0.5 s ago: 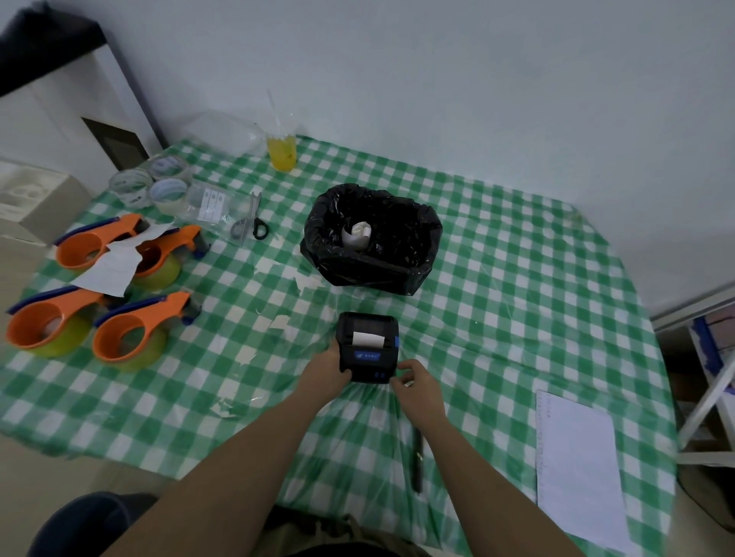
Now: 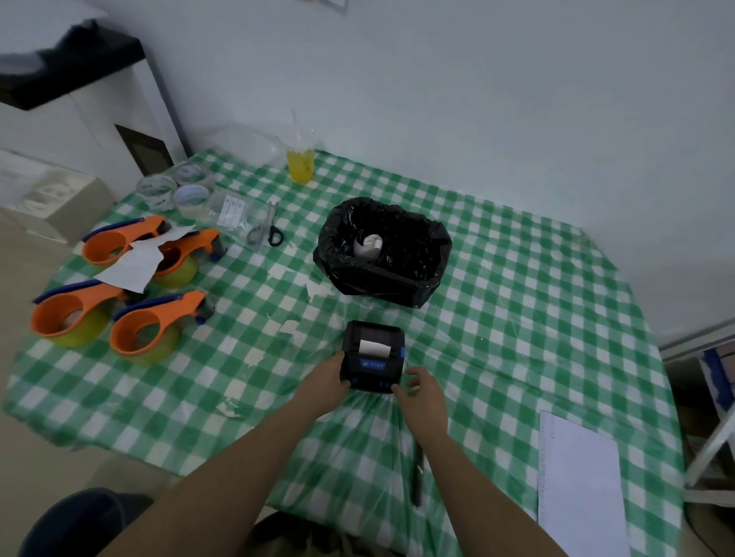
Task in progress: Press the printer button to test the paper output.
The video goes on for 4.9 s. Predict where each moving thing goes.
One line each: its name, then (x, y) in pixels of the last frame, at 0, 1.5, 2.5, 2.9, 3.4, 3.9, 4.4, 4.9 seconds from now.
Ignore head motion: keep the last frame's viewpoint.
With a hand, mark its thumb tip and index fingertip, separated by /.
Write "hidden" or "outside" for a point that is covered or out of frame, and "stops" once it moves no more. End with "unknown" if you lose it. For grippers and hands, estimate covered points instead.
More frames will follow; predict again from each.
left hand: (345, 377)/(350, 352) (343, 376)/(346, 354) (341, 352)/(345, 343) (339, 350)/(343, 340) (342, 349)/(345, 338) (342, 347)/(345, 337) (341, 345)/(347, 338) (339, 341)/(344, 333)
right hand: (394, 384)/(404, 371) (401, 377)/(401, 371) (407, 369)/(402, 366) (406, 365)/(401, 363) stops

